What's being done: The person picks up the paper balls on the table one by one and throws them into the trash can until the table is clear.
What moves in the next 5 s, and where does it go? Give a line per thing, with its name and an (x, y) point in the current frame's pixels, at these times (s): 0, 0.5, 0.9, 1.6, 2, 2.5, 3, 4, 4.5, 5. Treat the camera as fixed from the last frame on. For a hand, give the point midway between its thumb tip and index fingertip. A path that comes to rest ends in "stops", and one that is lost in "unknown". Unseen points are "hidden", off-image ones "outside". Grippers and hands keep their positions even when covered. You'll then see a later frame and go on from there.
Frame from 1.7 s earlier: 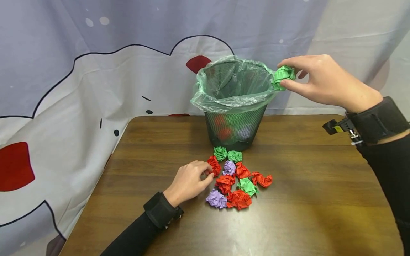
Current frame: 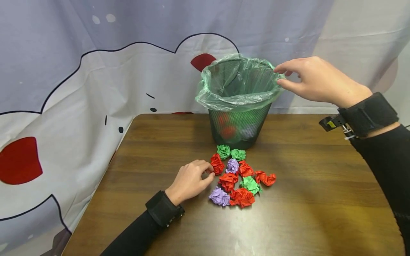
purple crumpled paper ball: (220, 197) (220, 197) (220, 197) (220, 197) (222, 197) (221, 197) (219, 191) (217, 149) (216, 117) (216, 89)
left hand: (210, 172) (211, 172) (213, 174) (220, 180) (224, 190) (224, 189) (220, 185) (214, 147) (212, 117) (212, 88)
right hand: (273, 79) (282, 101) (280, 119) (278, 138) (277, 143) (277, 147) (276, 149) (274, 153) stops

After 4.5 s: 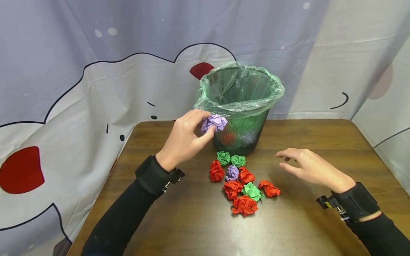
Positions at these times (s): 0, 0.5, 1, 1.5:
purple crumpled paper ball: (214, 124) (213, 96) (215, 73) (222, 67)
left hand: (210, 124) (209, 96) (212, 72) (219, 66)

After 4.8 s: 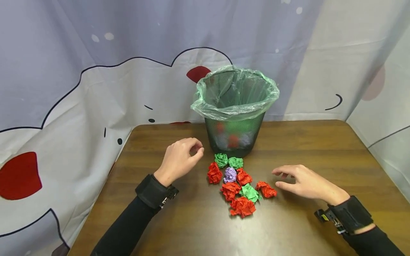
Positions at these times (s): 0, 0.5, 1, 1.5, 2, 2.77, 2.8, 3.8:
small red crumpled paper ball: (266, 190) (266, 190) (265, 190) (266, 190) (268, 184) (282, 140) (282, 137) (263, 73)
left hand: (199, 149) (197, 149) (196, 149) (198, 151) (199, 153) (204, 160) (204, 160) (207, 166)
right hand: (270, 177) (265, 181) (262, 184) (261, 189) (262, 183) (277, 140) (278, 138) (260, 77)

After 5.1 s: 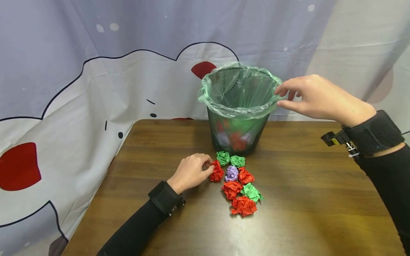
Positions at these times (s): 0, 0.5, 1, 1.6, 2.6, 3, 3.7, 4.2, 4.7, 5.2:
round red crumpled paper ball: (217, 171) (217, 171) (217, 171) (217, 171) (214, 174) (213, 168) (215, 138) (219, 112) (221, 89) (228, 71)
left hand: (210, 165) (211, 165) (211, 165) (214, 166) (215, 173) (213, 166) (216, 138) (220, 112) (222, 89) (229, 71)
right hand: (273, 103) (278, 126) (275, 146) (272, 159) (269, 165) (267, 169) (267, 171) (266, 171) (267, 173) (269, 173)

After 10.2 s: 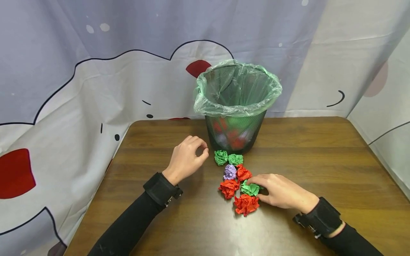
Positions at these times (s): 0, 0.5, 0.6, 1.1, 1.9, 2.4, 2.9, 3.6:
light green crumpled paper ball: (250, 188) (256, 189) (258, 189) (266, 179) (282, 128) (280, 96) (269, 73) hidden
left hand: (203, 149) (203, 151) (203, 151) (204, 153) (203, 157) (204, 159) (204, 162) (202, 162)
right hand: (248, 189) (255, 188) (257, 188) (266, 181) (284, 134) (283, 102) (272, 79) (253, 75)

